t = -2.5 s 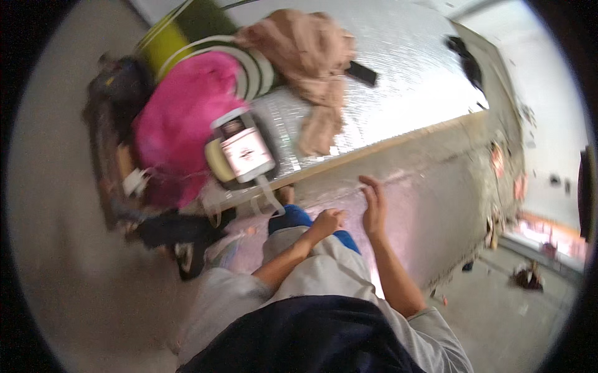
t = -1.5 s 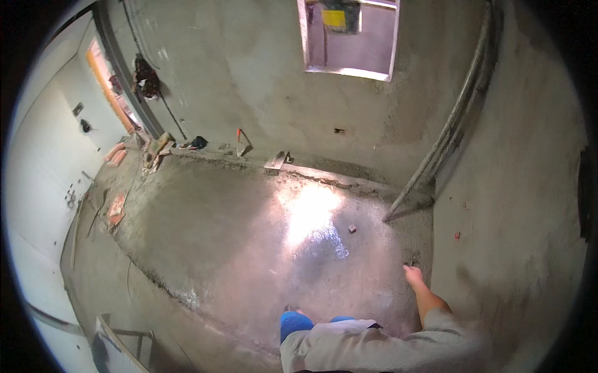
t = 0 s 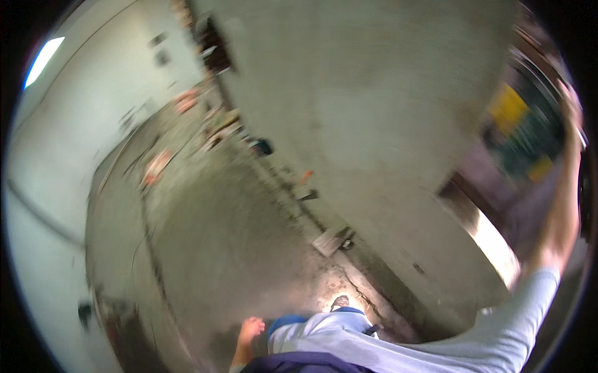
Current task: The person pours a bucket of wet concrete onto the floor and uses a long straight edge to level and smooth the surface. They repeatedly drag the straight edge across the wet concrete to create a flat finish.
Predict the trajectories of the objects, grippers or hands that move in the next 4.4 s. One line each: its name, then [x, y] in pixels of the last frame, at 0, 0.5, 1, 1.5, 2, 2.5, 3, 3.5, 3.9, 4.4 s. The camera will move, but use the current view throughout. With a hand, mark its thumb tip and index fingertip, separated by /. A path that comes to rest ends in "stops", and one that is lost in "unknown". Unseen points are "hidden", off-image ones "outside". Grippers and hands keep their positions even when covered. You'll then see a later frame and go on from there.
dark green bucket with yellow label: [523, 126] [520, 168] [509, 213] [383, 250] [221, 215] [160, 183] [173, 189] [177, 170] [167, 139] [171, 124]
left hand: [259, 320]/[261, 321] [265, 331]/[266, 333] [228, 311]/[232, 313] [196, 272]/[201, 273] [176, 326]/[179, 327] [165, 299]/[167, 299] [119, 235]/[120, 237] [127, 210]/[127, 212] [133, 184]/[133, 185] [140, 156]/[141, 160]

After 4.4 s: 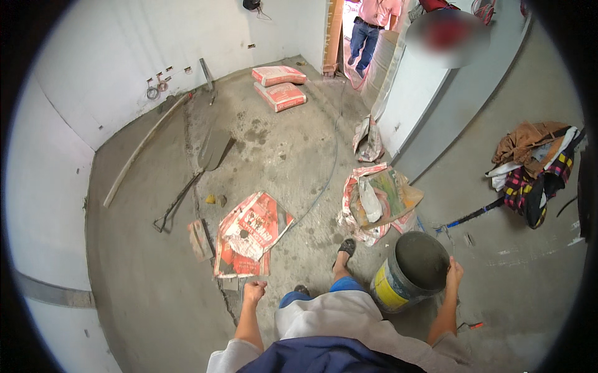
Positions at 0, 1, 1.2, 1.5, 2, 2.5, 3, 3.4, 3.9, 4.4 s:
dark green bucket with yellow label: [410, 271] [407, 201] [408, 195] [410, 180] [378, 145] [351, 92] [302, 69] [274, 80] [257, 114] [263, 112]
left hand: [269, 287]/[261, 282] [303, 216]/[294, 214] [292, 243]/[288, 246] [292, 180]/[290, 181] [280, 140]/[280, 146] [278, 107]/[276, 114] [302, 54]/[301, 57] [277, 74]/[276, 78] [250, 106]/[249, 107] [257, 106]/[253, 106]
right hand: [452, 256]/[451, 270] [431, 201]/[434, 208] [432, 196]/[434, 202] [437, 181]/[438, 187] [405, 143]/[405, 148] [350, 94]/[353, 98] [327, 75]/[326, 72] [374, 120]/[374, 124] [362, 95]/[364, 102] [356, 81]/[358, 87]

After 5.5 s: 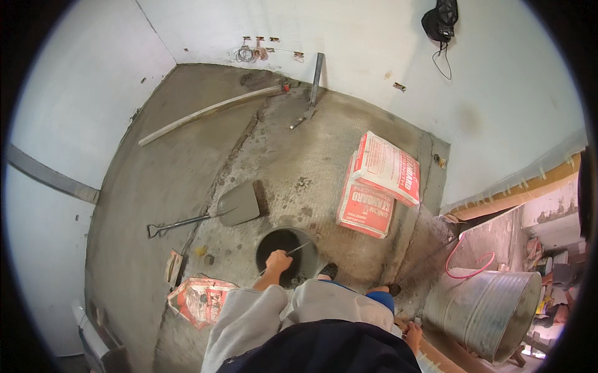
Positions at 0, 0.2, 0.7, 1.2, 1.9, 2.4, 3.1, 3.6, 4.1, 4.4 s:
dark green bucket with yellow label: [286, 256] [264, 252] [276, 212] [302, 163] [316, 152] [316, 152] [316, 152] hidden hidden hidden
left hand: [290, 258]/[285, 255] [267, 250]/[263, 247] [269, 202]/[266, 204] [310, 164]/[306, 166] [253, 162]/[255, 165] [222, 136]/[224, 138] [234, 116]/[236, 120] [251, 104]/[251, 106] [257, 94]/[257, 96] [258, 90]/[258, 92]
right hand: [410, 322]/[407, 326] [398, 315]/[396, 318] [404, 287]/[402, 291] [378, 216]/[378, 222] [355, 177]/[356, 182] [305, 139]/[307, 144] [293, 116]/[298, 121] [297, 132]/[300, 138] [301, 137]/[305, 141] [299, 116]/[305, 118]

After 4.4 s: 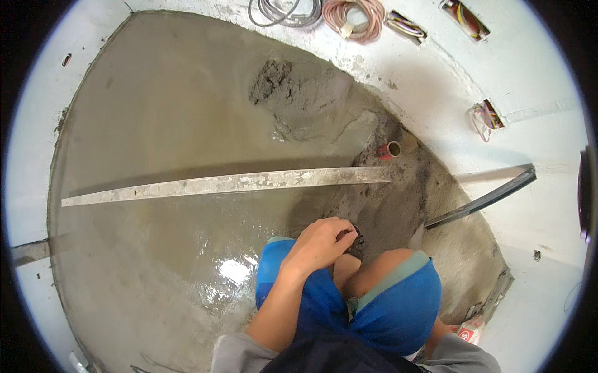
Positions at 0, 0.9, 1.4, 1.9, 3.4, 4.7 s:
metal trowel with dark-banded handle: hidden [356, 92] [342, 100] [312, 124] [336, 100] [319, 102]
left hand: [354, 234]/[351, 231] [290, 266]/[286, 258] [315, 276]/[314, 264] [321, 281]/[319, 270] [300, 289]/[296, 274] [312, 255]/[310, 245]
right hand: [407, 269]/[412, 269] [385, 104]/[389, 102] [372, 119]/[373, 118] [341, 137]/[341, 132] [348, 123]/[357, 131] [345, 121]/[353, 109]

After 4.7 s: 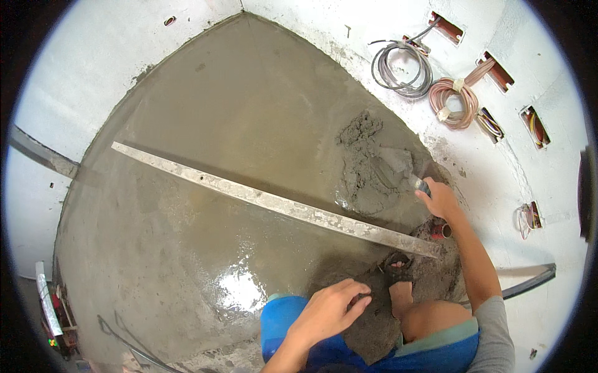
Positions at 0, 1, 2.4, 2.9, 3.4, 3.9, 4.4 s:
metal trowel with dark-banded handle: [405, 171] [365, 119] [367, 119] [368, 125] [347, 125] [374, 112] [365, 133]
left hand: [367, 299]/[367, 290] [318, 301]/[314, 295] [317, 318]/[311, 309] [316, 324]/[309, 315] [316, 327]/[310, 317] [314, 333]/[308, 322] [316, 328]/[311, 318]
right hand: [418, 194]/[427, 185] [373, 131]/[385, 127] [377, 125]/[392, 132] [380, 132]/[387, 133] [364, 138]/[367, 135] [387, 116]/[389, 117] [386, 143]/[389, 139]

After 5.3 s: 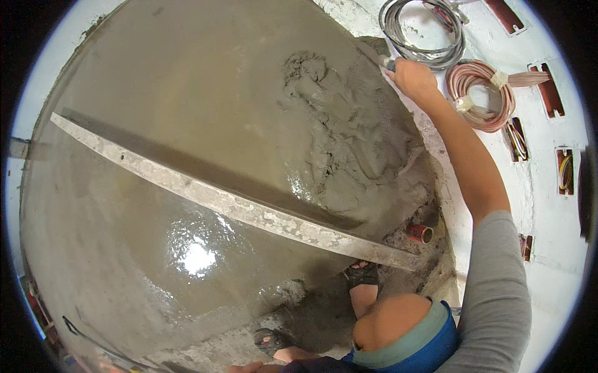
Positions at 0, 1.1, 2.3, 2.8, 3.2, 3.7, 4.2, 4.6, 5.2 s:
metal trowel with dark-banded handle: [377, 55] [361, 74] [419, 169] [402, 159] [412, 191] [394, 195] [360, 186] [353, 208] [312, 118]
left hand: outside/[255, 364] outside/[268, 360] outside/[275, 367] outside/[278, 365] outside/[273, 364] outside/[279, 369] outside stops
right hand: [385, 79]/[398, 76] [375, 87]/[388, 83] [420, 183]/[428, 190] [404, 163]/[401, 178] [412, 208]/[423, 212] [392, 199]/[391, 213] [381, 218]/[392, 208] [380, 222]/[383, 209] [351, 140]/[360, 134]

